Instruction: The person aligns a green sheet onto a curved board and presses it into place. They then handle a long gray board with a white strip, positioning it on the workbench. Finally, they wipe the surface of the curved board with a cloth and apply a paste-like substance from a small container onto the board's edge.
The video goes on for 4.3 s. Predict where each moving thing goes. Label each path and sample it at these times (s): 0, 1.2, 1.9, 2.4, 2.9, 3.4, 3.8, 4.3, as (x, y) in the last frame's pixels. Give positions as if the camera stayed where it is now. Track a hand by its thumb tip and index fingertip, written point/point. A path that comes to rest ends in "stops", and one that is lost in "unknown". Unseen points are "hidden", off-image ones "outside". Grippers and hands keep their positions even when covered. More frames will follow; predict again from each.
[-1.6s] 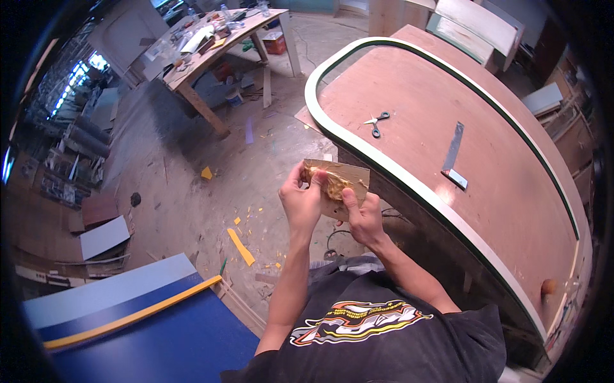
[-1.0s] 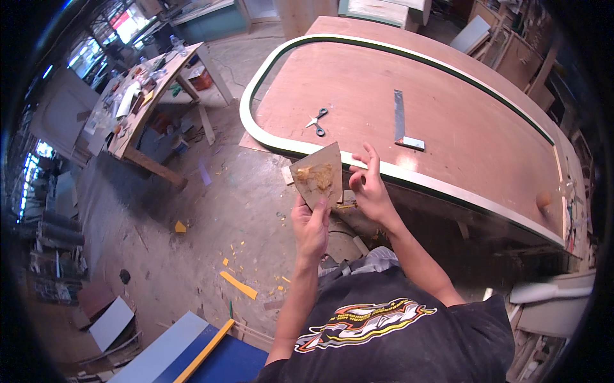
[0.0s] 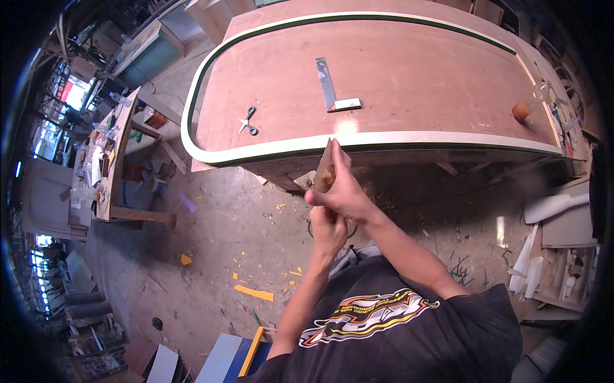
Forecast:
tan glue spreader card with dried glue: (324, 172) (413, 165) (375, 148) (369, 142) (376, 149) (385, 151) (380, 154) (372, 145)
left hand: (338, 202)/(338, 194) (411, 192)/(415, 180) (378, 177)/(379, 164) (367, 164)/(358, 137) (371, 171)/(367, 148) (384, 174)/(377, 147) (378, 174)/(368, 147) (378, 170)/(364, 142)
right hand: (312, 202)/(337, 145) (418, 163)/(424, 144) (372, 146)/(389, 129) (363, 143)/(374, 124) (377, 161)/(387, 129) (385, 150)/(392, 131) (372, 157)/(392, 128) (370, 167)/(374, 155)

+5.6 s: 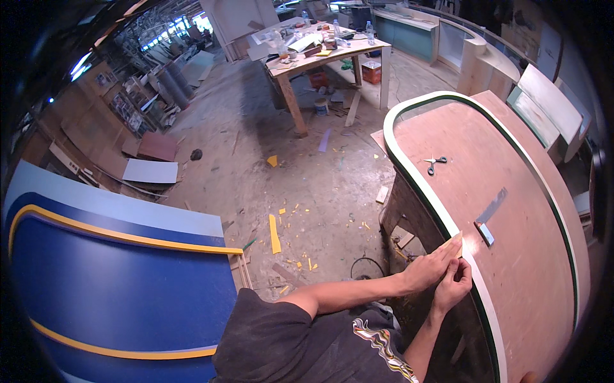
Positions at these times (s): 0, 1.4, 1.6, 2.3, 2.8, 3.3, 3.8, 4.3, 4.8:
tan glue spreader card with dried glue: (458, 249) (488, 332) (490, 351) (497, 381) outside hidden hidden hidden hidden
left hand: (451, 262)/(458, 238) (478, 335)/(492, 325) (480, 352)/(491, 345) (493, 381)/(498, 379) outside unknown
right hand: (457, 259)/(453, 263) (482, 342)/(487, 347) (491, 347)/(505, 351) (501, 380)/outside unknown

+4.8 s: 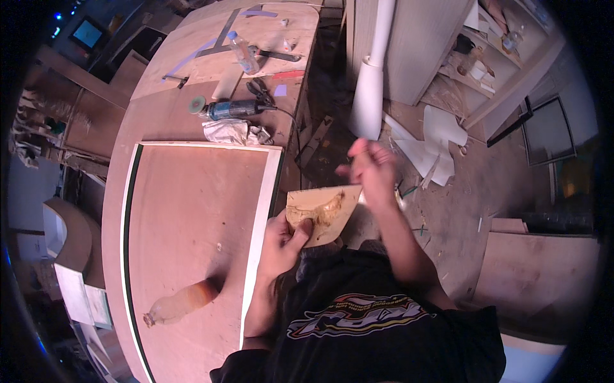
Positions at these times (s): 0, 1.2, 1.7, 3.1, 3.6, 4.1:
tan glue spreader card with dried glue: (322, 214) (308, 66) (298, 105) (326, 258) (331, 244) (349, 264)
left hand: (307, 221)/(310, 208) (308, 73)/(304, 76) (295, 113)/(287, 113) (324, 260)/(322, 262) (331, 249)/(334, 253) (357, 269)/(354, 274)
right hand: (356, 142)/(349, 154) (284, 46)/(287, 47) (271, 91)/(263, 91) (303, 278)/(301, 290) (309, 289)/(307, 272) (295, 280)/(291, 260)

